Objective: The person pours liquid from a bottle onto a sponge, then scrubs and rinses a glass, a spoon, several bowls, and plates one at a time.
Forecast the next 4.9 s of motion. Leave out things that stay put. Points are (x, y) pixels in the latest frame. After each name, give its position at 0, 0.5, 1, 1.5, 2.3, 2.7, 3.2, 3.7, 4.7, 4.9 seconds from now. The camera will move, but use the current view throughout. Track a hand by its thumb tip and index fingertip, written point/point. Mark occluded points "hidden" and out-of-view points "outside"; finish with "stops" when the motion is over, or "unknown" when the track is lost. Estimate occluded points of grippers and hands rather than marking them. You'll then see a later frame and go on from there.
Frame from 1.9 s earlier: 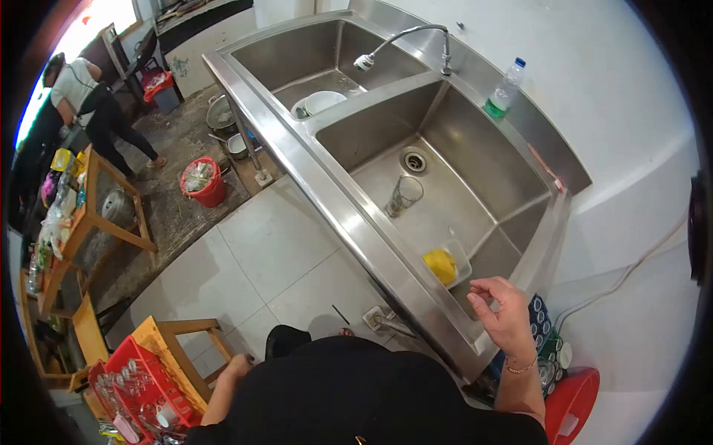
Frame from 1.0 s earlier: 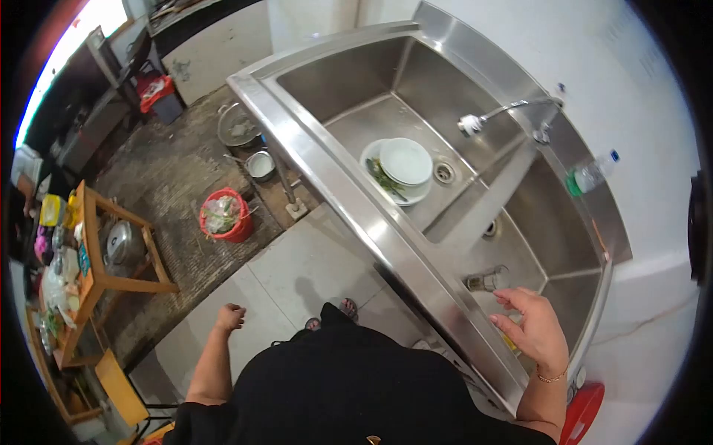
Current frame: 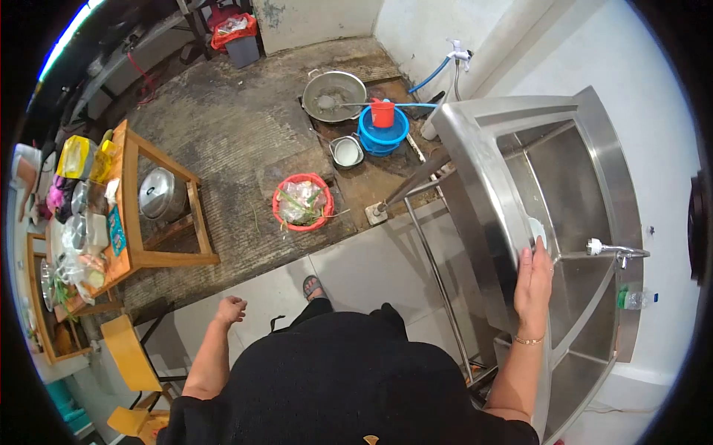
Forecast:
clear plastic soap bottle with blue cap: (636, 298) (636, 298) (636, 298) (636, 298) (636, 298) (636, 299) (634, 295) (639, 355) (590, 440) (596, 433)
left hand: (245, 299)/(242, 299) (255, 274)/(251, 276) (281, 226)/(277, 227) (339, 171)/(339, 163) (378, 304)/(370, 298) (359, 333)/(349, 328) (349, 346)/(338, 343) (361, 318)/(353, 314) (495, 402)/(489, 398) (588, 406)/(584, 406)
right hand: (528, 249)/(541, 237) (531, 239)/(536, 230) (537, 238)/(539, 236) (545, 246)/(553, 248) (627, 337)/(626, 340) (637, 300)/(640, 316) (635, 294)/(633, 301) (643, 359)/(643, 354) (585, 444)/(595, 436) (592, 439)/(601, 430)

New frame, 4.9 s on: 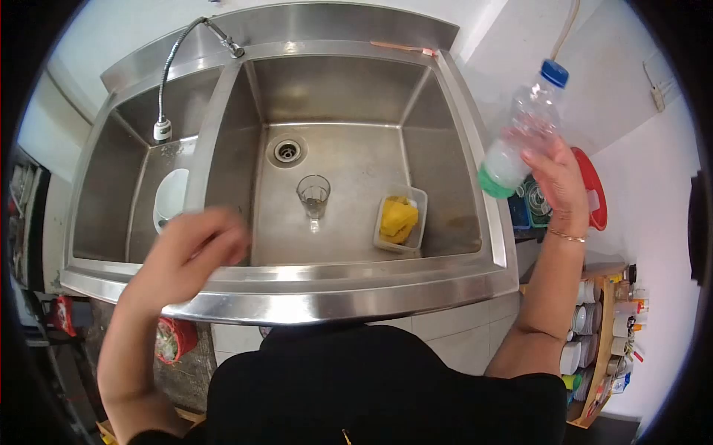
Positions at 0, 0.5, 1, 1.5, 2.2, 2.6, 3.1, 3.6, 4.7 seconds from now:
clear plastic soap bottle with blue cap: (524, 131) (536, 156) (530, 160) (434, 147) (274, 136) (275, 119) (293, 137) (296, 137) (310, 192)
clear plastic sponge container: (400, 219) (401, 219) (397, 213) (334, 170) (245, 192) (254, 202) (254, 209) (257, 209) (260, 213)
yellow sponge: (398, 218) (399, 218) (394, 211) (330, 175) (245, 197) (255, 201) (256, 206) (258, 208) (259, 215)
left hand: (237, 237)/(233, 247) (382, 215)/(373, 215) (373, 213)/(369, 215) (299, 171)/(293, 183) (219, 199)/(218, 209) (230, 206)/(225, 212) (232, 211)/(228, 219) (233, 212)/(227, 218) (233, 213)/(233, 221)
right hand: (527, 149)/(523, 116) (538, 178)/(540, 142) (539, 177)/(538, 143) (471, 137)/(445, 119) (244, 144)/(252, 145) (246, 110)/(256, 114) (265, 132)/(272, 134) (273, 130)/(280, 134) (302, 185)/(300, 182)

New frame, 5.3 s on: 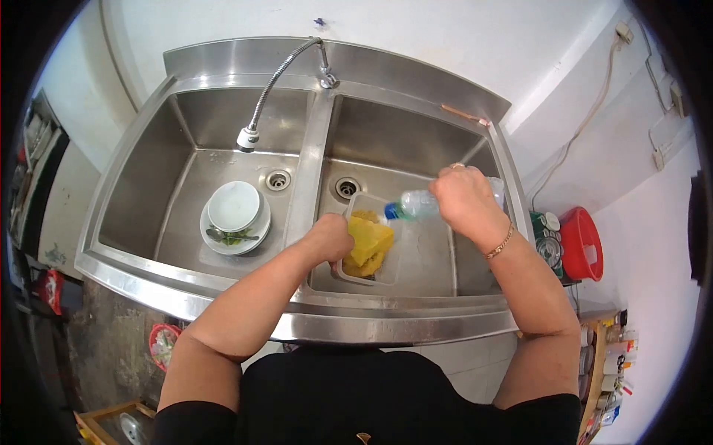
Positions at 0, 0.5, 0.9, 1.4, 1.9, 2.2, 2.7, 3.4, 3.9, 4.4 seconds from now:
clear plastic soap bottle with blue cap: (443, 201) (441, 203) (440, 208) (430, 215) (443, 186) (438, 135) (373, 61) stops
clear plastic sponge container: (367, 239) (367, 231) (368, 231) (372, 221) (374, 220) (374, 223) (368, 226) (366, 221) (373, 204) (374, 233)
yellow sponge: (367, 240) (364, 234) (364, 233) (367, 223) (369, 220) (369, 224) (366, 224) (365, 219) (368, 202) (372, 231)
left hand: (345, 240)/(338, 247) (346, 232)/(335, 239) (346, 233)/(337, 243) (343, 223)/(338, 230) (345, 221)/(339, 229) (345, 223)/(338, 231) (343, 226)/(336, 230) (342, 226)/(336, 233) (342, 210)/(335, 218) (351, 233)/(344, 235)
right hand: (442, 190)/(441, 191) (441, 197)/(439, 198) (441, 202)/(441, 203) (437, 225)/(426, 210) (441, 194)/(445, 179) (437, 142)/(441, 131) (372, 67)/(382, 58) (384, 72)/(391, 70) (387, 225)/(391, 224) (428, 209)/(423, 209)

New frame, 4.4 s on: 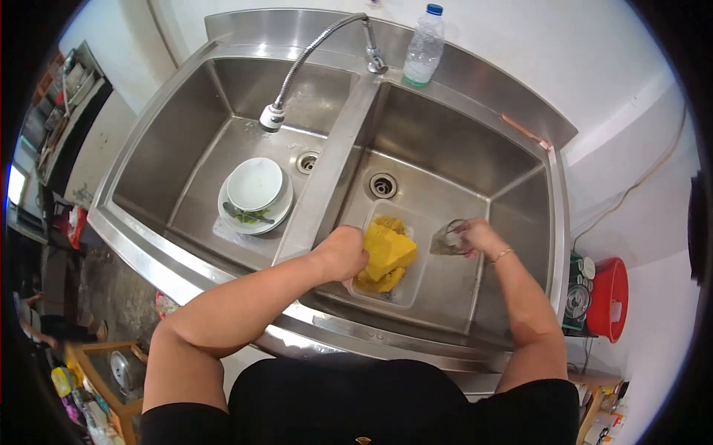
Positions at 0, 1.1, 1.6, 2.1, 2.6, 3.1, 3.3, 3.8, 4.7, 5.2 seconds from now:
clear plastic sponge container: (389, 255) (374, 266) stops
yellow sponge: (388, 251) (375, 268) stops
clear drinking glass: (450, 238) (465, 252) (430, 213) (204, 155) (231, 155) (252, 162) (264, 154) (273, 146) (264, 164) (228, 172)
small metal spoon: hidden (474, 271) (448, 237) (219, 170) (242, 144) (260, 157) (270, 151) (281, 142) (259, 154) (253, 154)
left hand: (363, 248)/(355, 248) (350, 265)/(347, 267) (405, 264)/(430, 162) (206, 185)/(203, 139) (229, 174)/(231, 142) (247, 181)/(252, 151) (258, 178)/(260, 147) (269, 166)/(266, 132) (253, 178)/(263, 146) (230, 176)/(247, 151)
right hand: (462, 233)/(457, 230) (490, 240)/(485, 244) (467, 193)/(456, 192) (261, 102)/(272, 117) (382, 48)/(387, 63) (377, 66)/(391, 58) (364, 62)/(382, 53) (281, 148)/(300, 132) (269, 147)/(272, 151) (278, 141)/(282, 144)

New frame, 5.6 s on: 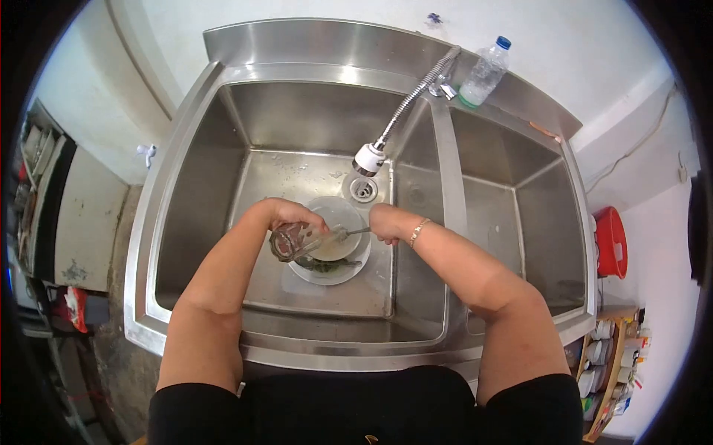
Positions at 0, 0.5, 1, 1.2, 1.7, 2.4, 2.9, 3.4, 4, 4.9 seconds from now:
yellow sponge: (470, 276) (470, 276) (470, 276) (464, 270) (460, 270) (463, 262) (478, 259) (499, 254) (341, 236) (365, 231)
clear drinking glass: (301, 238) (334, 216) (339, 214) (337, 212) (340, 217) (340, 217) (339, 215) (341, 216) (320, 208) (314, 230)
small metal spoon: (351, 233) (359, 247) stops
left hand: (324, 234)/(313, 241) (340, 198)/(346, 208) (346, 196)/(345, 209) (346, 196)/(343, 208) (349, 200)/(344, 211) (349, 201)/(347, 213) (347, 200)/(346, 212) (344, 192)/(350, 208) (333, 183)/(333, 192) (317, 233)/(333, 230)
right hand: (379, 229)/(378, 237) (441, 201)/(436, 210) (466, 275)/(475, 267) (447, 277)/(451, 274) (452, 285)/(452, 279) (462, 272)/(462, 270) (455, 273)/(455, 272) (501, 236)/(495, 242) (349, 216)/(356, 208) (368, 206)/(368, 208)

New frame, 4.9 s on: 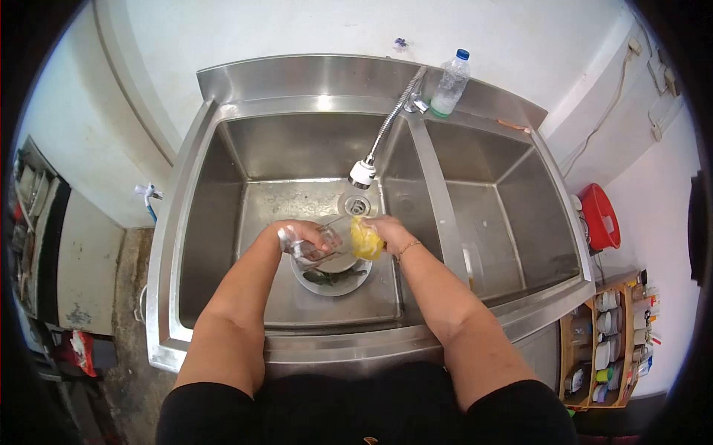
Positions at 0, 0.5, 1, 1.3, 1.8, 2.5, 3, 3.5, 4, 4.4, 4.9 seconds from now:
yellow sponge: (367, 239) (342, 253) (325, 235) (324, 238) (323, 243) (321, 250) (360, 234) (368, 211) (351, 214) (346, 226) (356, 218)
clear drinking glass: (323, 241) (315, 256) (314, 222) (317, 233) (320, 239) (311, 225) (319, 235) (341, 244) (331, 229) (312, 216) (324, 244)
left hand: (327, 242)/(339, 240) (318, 252)/(329, 254) (308, 193)/(312, 198) (318, 209)/(317, 214) (322, 216)/(327, 225) (313, 201)/(309, 208) (311, 212)/(330, 229) (354, 230)/(357, 234) (340, 206)/(336, 212) (321, 205)/(293, 217) (337, 224)/(341, 240)
right hand: (366, 217)/(365, 220) (334, 244)/(329, 244) (326, 224)/(321, 223) (322, 258)/(312, 233) (317, 265)/(313, 248) (316, 243)/(313, 236) (346, 219)/(345, 220) (358, 204)/(374, 206) (343, 211)/(349, 209) (329, 221)/(343, 218) (347, 207)/(351, 210)

